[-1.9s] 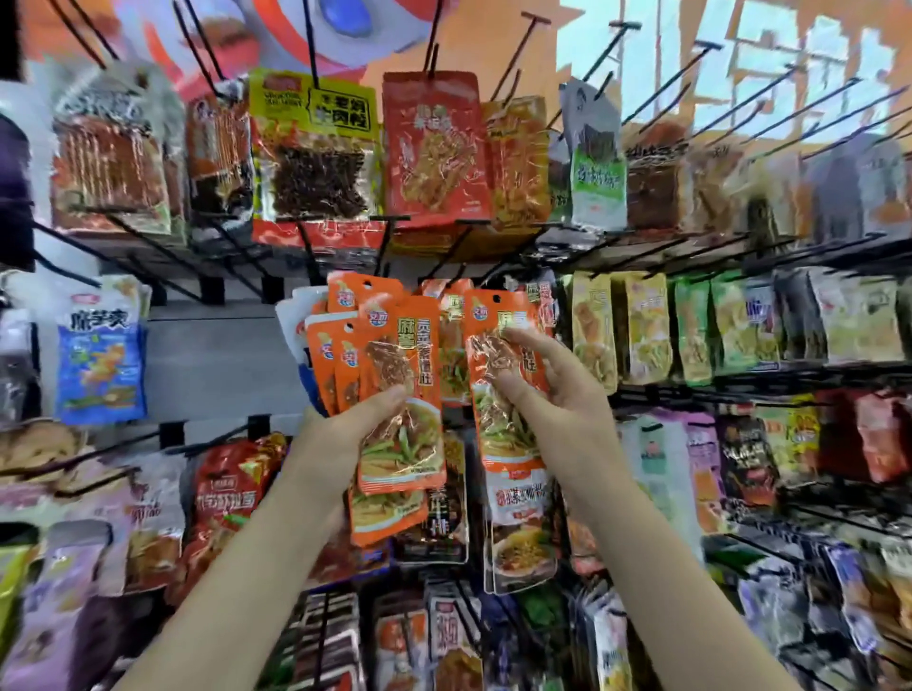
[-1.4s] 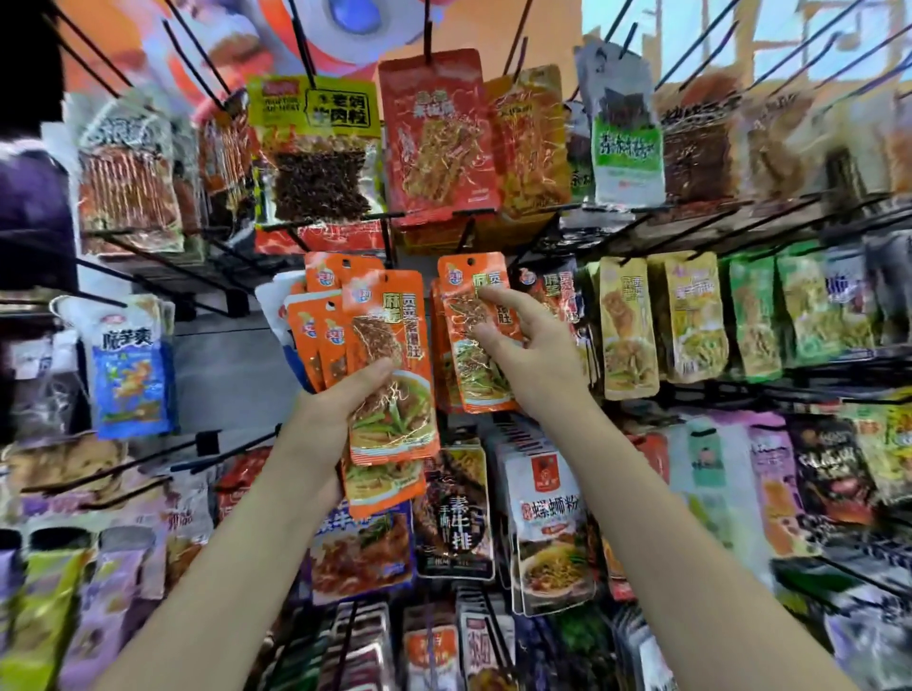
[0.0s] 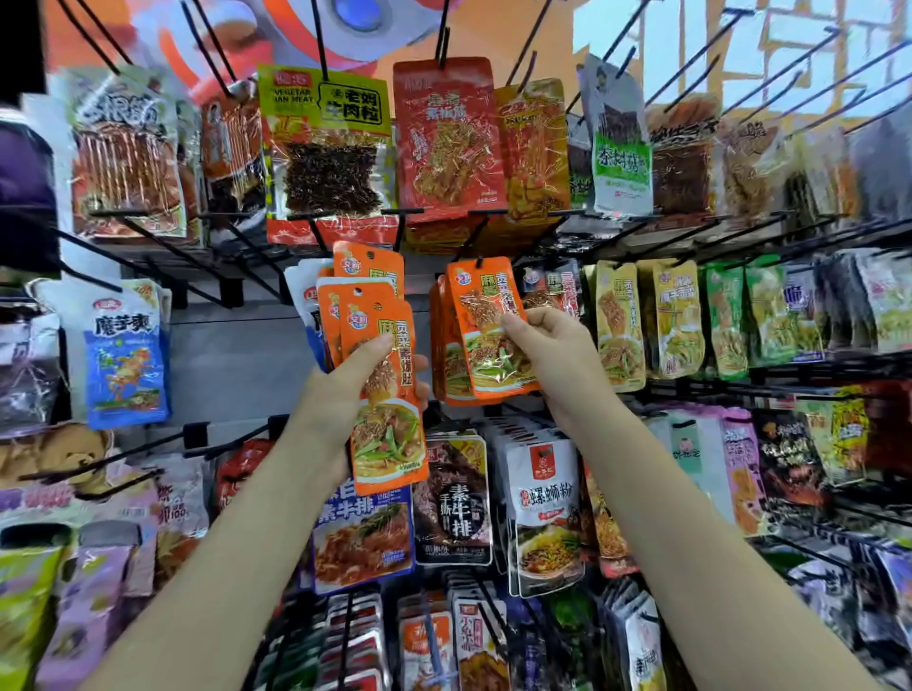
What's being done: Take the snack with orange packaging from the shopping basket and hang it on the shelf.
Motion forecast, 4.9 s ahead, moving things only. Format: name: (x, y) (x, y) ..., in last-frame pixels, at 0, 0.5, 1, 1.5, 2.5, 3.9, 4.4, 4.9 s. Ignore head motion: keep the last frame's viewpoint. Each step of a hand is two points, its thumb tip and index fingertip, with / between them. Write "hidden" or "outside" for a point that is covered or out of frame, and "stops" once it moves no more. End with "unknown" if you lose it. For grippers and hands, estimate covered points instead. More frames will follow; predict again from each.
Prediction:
orange snack packet: (490, 325) (474, 314) hidden hidden hidden hidden hidden hidden
orange snack packet: (383, 395) (427, 378) (489, 338) (483, 332) hidden hidden hidden hidden
orange snack packet: (335, 331) (367, 335) (390, 367) (398, 368) (490, 326) (489, 335) stops
blue and white snack packet: hidden (341, 315) (341, 319) (343, 323) (386, 371) (368, 362) (94, 376) (59, 340)
orange snack packet: (369, 265) (382, 256) (377, 257) (375, 264) (361, 268) (225, 360) (85, 358) outside
orange snack packet: hidden hidden hidden hidden hidden (145, 337) (5, 335) outside
blue and white snack packet: (305, 302) (323, 298) (318, 298) (315, 306) (308, 315) (106, 325) outside outside
left hand: (394, 329)/(406, 338) (424, 338)/(429, 331) (416, 347)/(418, 330) (416, 350)/(420, 337) (395, 346)/(415, 346) (236, 356)/(270, 358) unknown
right hand: (504, 313)/(503, 328) (442, 349)/(469, 350) (480, 320)/(503, 356) (484, 308)/(501, 338) (496, 316)/(492, 321) (360, 365)/(370, 334) (94, 319)/(89, 314) (57, 263)/(77, 297)

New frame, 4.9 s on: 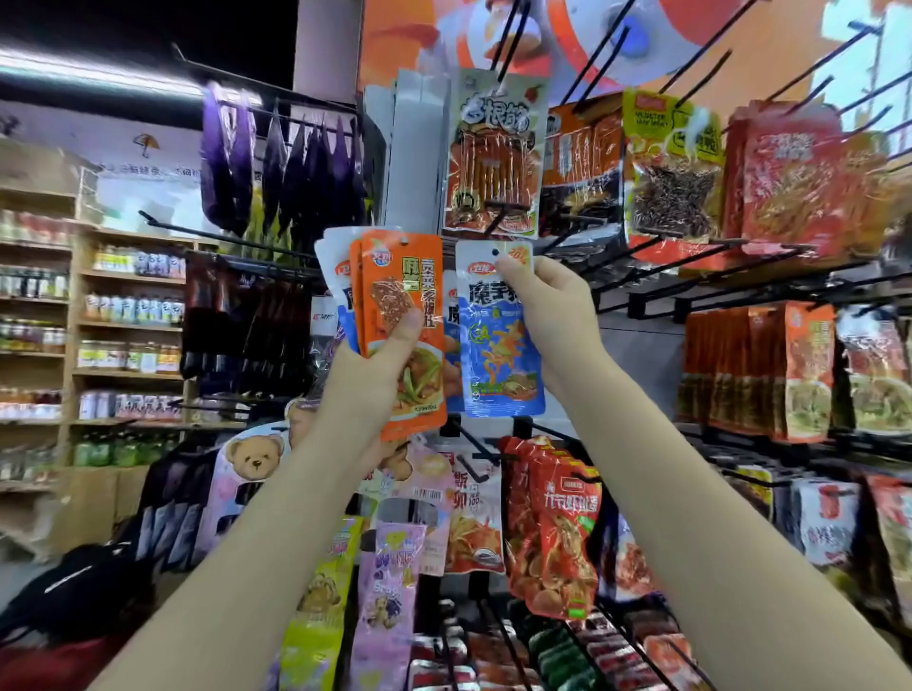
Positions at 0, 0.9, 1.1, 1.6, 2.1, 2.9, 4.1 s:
blue and white snack packet: (499, 329) (493, 325) (487, 326) (481, 338) (476, 343) (449, 346) (449, 346)
orange snack packet: (403, 331) (421, 288) (418, 287) (415, 300) (386, 354) (660, 358) (878, 372)
orange snack packet: (356, 302) (382, 270) (378, 271) (380, 290) (350, 325) (585, 356) (840, 378)
blue and white snack packet: (336, 282) (362, 261) (356, 259) (359, 273) (330, 309) (534, 294) (786, 337)
left hand: (427, 310)/(442, 338) (473, 315)/(462, 310) (470, 313)/(454, 304) (465, 324)/(447, 319) (408, 338)/(414, 350) (623, 314)/(555, 326) (854, 362)/(811, 352)
right hand: (494, 256)/(494, 289) (499, 239)/(497, 279) (489, 234)/(490, 260) (486, 253)/(482, 275) (473, 325)/(477, 284) (683, 312)/(666, 322) (869, 357)/(869, 365)

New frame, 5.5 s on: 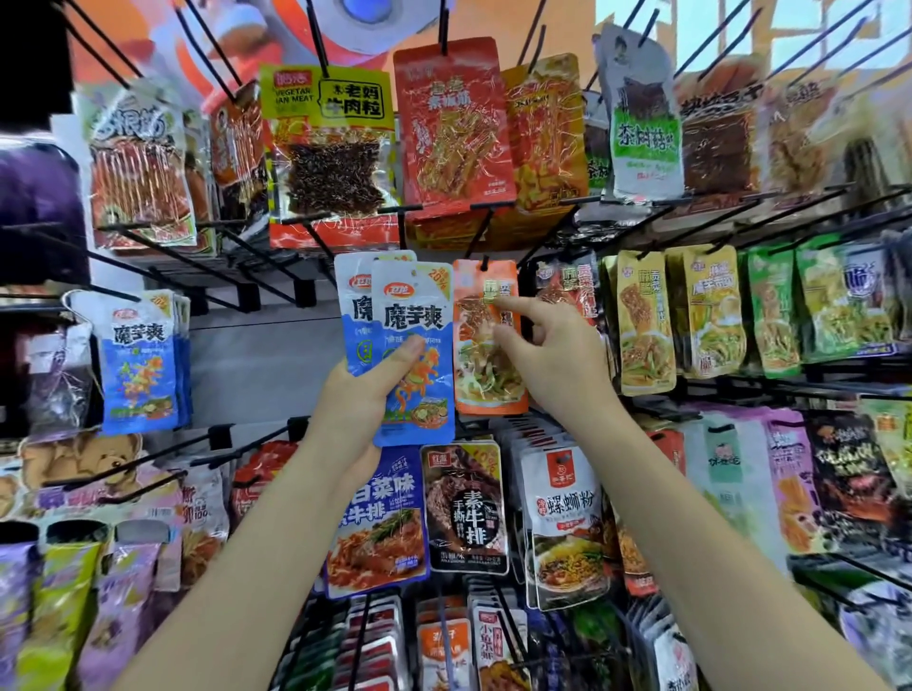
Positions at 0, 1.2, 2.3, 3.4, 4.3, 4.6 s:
orange snack packet: (487, 336) (468, 338) stops
blue and white snack packet: (415, 352) (77, 342) (98, 349) (105, 361) hidden hidden
blue and white snack packet: (356, 321) outside (29, 263) (48, 357) (118, 353) (126, 351)
left hand: (422, 345)/(423, 338) outside (72, 274)/(48, 272) outside/(30, 328) (64, 276)/(68, 283) (69, 273)/(73, 284)
right hand: (501, 317)/(498, 295) (77, 326)/(84, 340) (71, 262)/(74, 282) (115, 320)/(125, 334) (47, 261)/(104, 295) (84, 264)/(112, 312)

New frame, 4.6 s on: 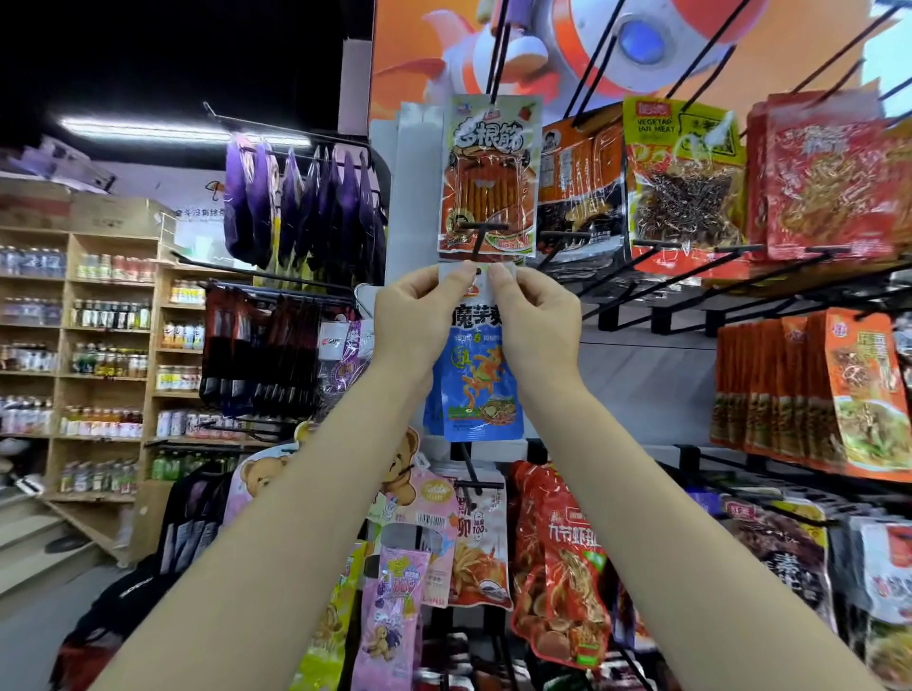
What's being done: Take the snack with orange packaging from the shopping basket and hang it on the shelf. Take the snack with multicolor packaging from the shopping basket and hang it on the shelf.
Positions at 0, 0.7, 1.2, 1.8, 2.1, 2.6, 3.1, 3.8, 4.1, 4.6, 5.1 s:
blue and white snack packet: (479, 353) (473, 362) (462, 357) (467, 368) stops
left hand: (469, 272)/(479, 283) (459, 301)/(463, 306) (444, 322)/(441, 344) (504, 356)/(487, 330) outside outside outside outside outside outside outside
right hand: (497, 266)/(501, 315) (487, 296)/(482, 324) (481, 310)/(498, 348) (596, 366)/(602, 390) outside outside outside outside outside outside outside

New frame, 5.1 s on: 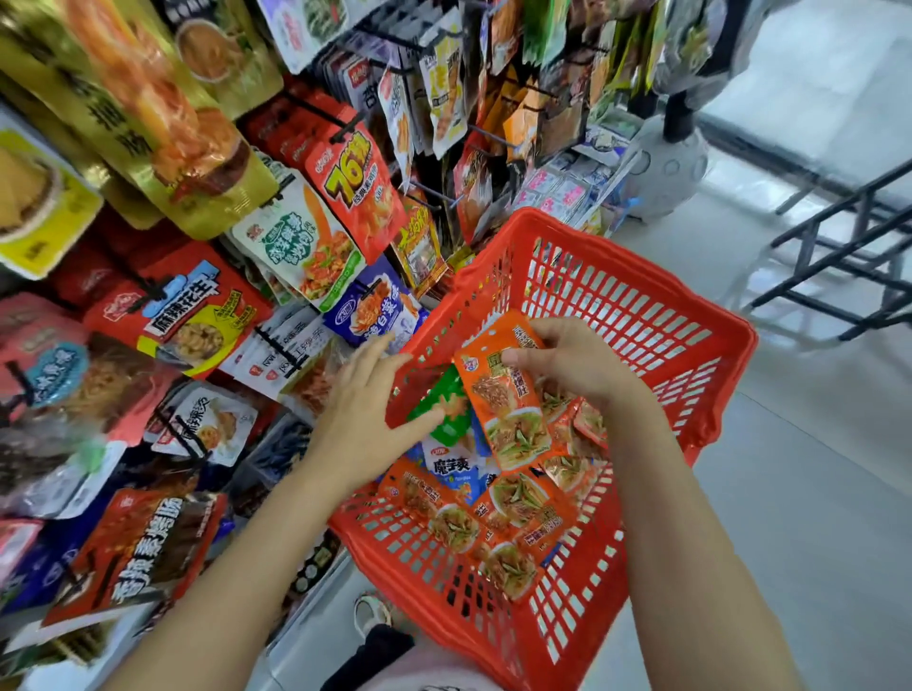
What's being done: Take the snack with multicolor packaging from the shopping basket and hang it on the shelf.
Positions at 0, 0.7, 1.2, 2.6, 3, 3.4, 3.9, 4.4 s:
orange snack packet: (507, 390) (454, 395) (454, 387) hidden hidden hidden hidden hidden
blue and white snack packet: (453, 462) (424, 392) (393, 321) hidden hidden hidden hidden hidden
green and white snack packet: (445, 402) (408, 396) (359, 344) hidden hidden hidden hidden hidden
left hand: (450, 405)/(417, 345) (464, 420)/(460, 409) (427, 376)/(472, 380) unknown
right hand: (502, 357)/(506, 358) (511, 382)/(530, 361) (420, 417)/(443, 341) unknown

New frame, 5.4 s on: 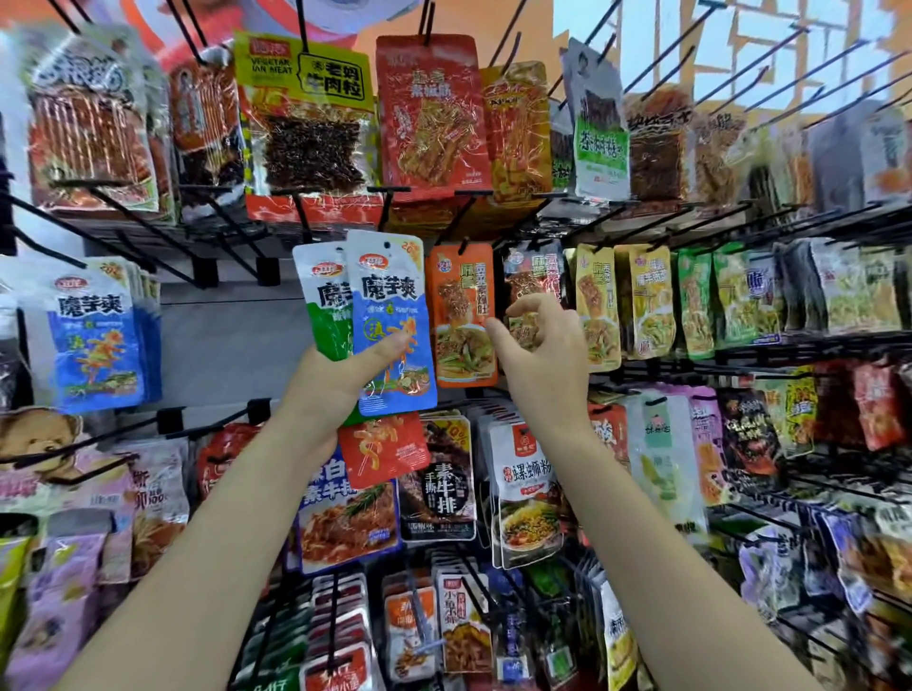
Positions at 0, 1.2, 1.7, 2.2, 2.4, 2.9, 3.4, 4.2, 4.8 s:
blue and white snack packet: (390, 322) (103, 341) (25, 313) (20, 318) (24, 312) (16, 317) (10, 317) (7, 331) (7, 331)
green and white snack packet: (326, 306) hidden outside outside outside outside outside outside (128, 316)
bunch of green and red snack packets: (382, 445) hidden outside outside outside outside outside outside outside
right hand: (490, 316)/(505, 319) (110, 330)/(115, 309) (31, 296)/(27, 242) (28, 299)/(21, 247) (28, 290)/(25, 240) (25, 299)/(24, 245) (20, 305)/outside outside/(40, 332) (119, 226)/(140, 279)

